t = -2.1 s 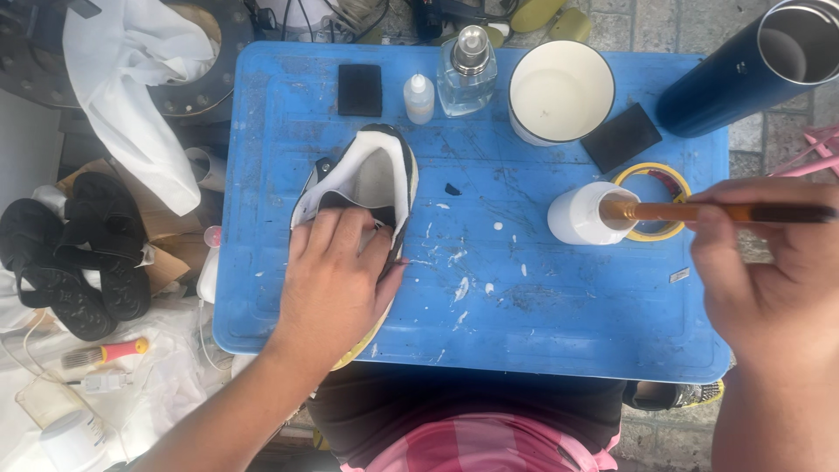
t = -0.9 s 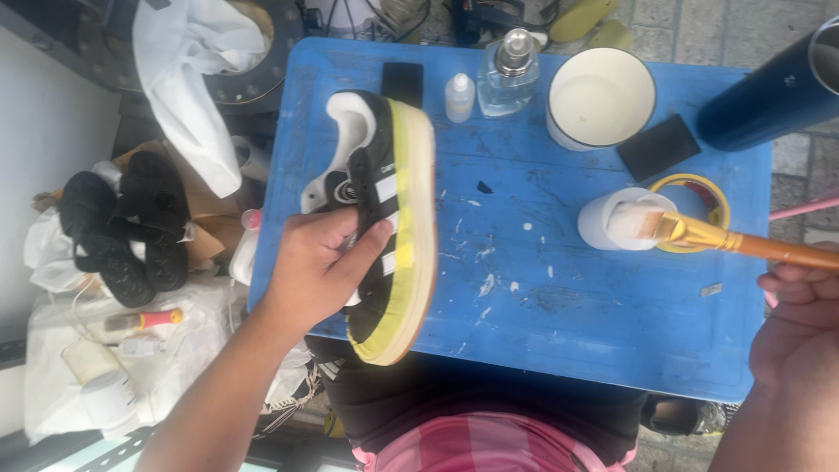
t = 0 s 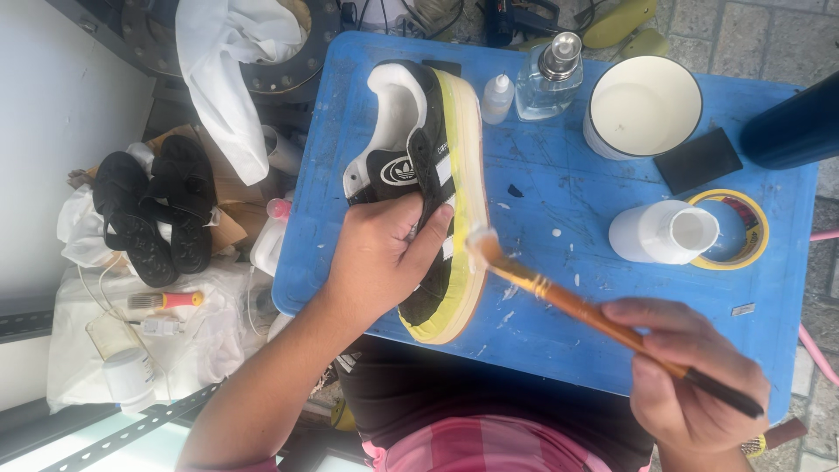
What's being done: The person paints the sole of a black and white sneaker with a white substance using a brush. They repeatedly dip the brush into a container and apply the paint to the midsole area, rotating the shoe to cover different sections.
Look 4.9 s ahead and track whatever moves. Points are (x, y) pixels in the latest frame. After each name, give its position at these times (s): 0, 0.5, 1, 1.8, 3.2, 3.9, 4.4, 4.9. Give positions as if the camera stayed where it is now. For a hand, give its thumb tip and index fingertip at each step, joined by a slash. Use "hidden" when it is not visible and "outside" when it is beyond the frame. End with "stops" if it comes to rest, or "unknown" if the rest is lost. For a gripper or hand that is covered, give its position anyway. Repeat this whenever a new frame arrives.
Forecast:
black and white sneaker: (422, 203) (421, 195) (413, 190) (402, 179) (365, 214) (374, 216) (376, 219) (380, 222)
orange-handled paintbrush: (613, 325) (623, 280) (639, 329) (617, 312) (790, 274) (765, 218) (751, 218) (763, 245)
left hand: (445, 208)/(426, 231) (448, 206)/(426, 227) (440, 195)/(416, 221) (429, 183)/(405, 213) (398, 207)/(386, 240) (430, 218)/(399, 235) (412, 264)/(441, 227) (382, 219)/(412, 208)
right hand: (637, 360)/(652, 334) (668, 307)/(683, 289) (672, 370)/(691, 341) (667, 355)/(677, 330) outside (778, 225)/(777, 227) (752, 229)/(747, 224) unknown

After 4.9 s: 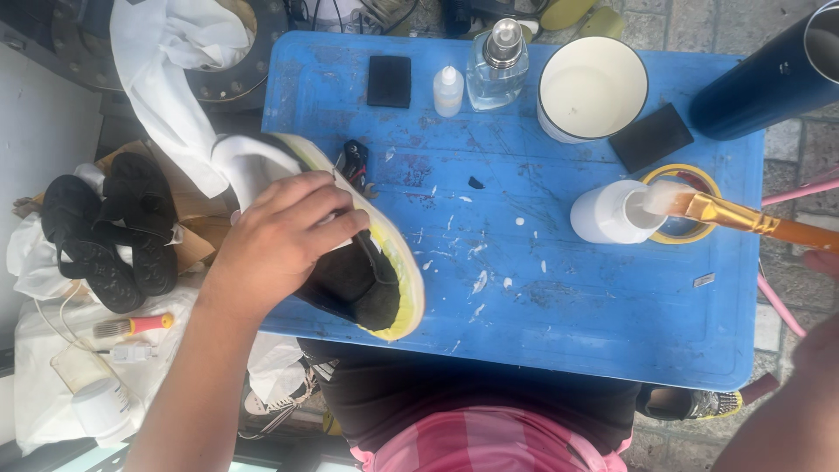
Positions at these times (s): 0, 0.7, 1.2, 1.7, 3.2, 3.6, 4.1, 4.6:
black and white sneaker: (328, 239) (341, 241) (349, 231) (353, 228) (349, 209) (351, 214) (341, 213) (349, 211)
orange-handled paintbrush: (724, 222) (742, 251) (605, 273) (604, 270) (591, 296) (629, 264) (595, 283) (557, 294)
left hand: (330, 235)/(360, 220) (325, 224)/(356, 212) (329, 210)/(360, 199) (329, 203)/(358, 192) (299, 162)/(319, 154) (291, 167)/(309, 151) (283, 164)/(295, 151) (286, 165)/(293, 150)

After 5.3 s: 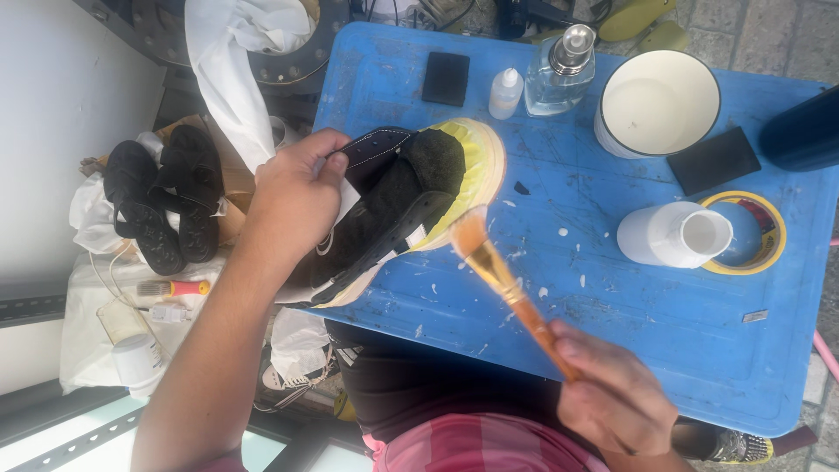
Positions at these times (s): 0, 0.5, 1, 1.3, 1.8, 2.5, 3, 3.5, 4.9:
black and white sneaker: (387, 210) (382, 216) (379, 216) (378, 226) (394, 234) (373, 247) stops
orange-handled paintbrush: (540, 330) (571, 324) (690, 313) (778, 270) (806, 276) (789, 256) (770, 203) stops
white open plastic jar: (673, 235) (673, 235) (673, 235) (673, 235) (673, 235) (673, 235) (673, 235) (638, 215) (602, 162)
blue plastic table: (564, 220) (564, 220) (564, 220) (564, 220) (564, 220) (564, 220) (564, 220) (564, 220) (550, 205)
left hand: (342, 156)/(350, 145) (345, 157)/(354, 148) (353, 156)/(366, 161) (355, 163)/(365, 160) (363, 172)/(375, 161) (350, 211)/(383, 199) (345, 225)/(382, 209) (360, 235)/(375, 204) (218, 247)/(274, 209)
right hand: (569, 399)/(583, 386) (591, 378)/(612, 371) (737, 381)/(760, 373) (835, 357)/(834, 353) outside (760, 277)/(762, 262) (658, 280)/(778, 197) (620, 248)/(738, 171) outside/(779, 300)

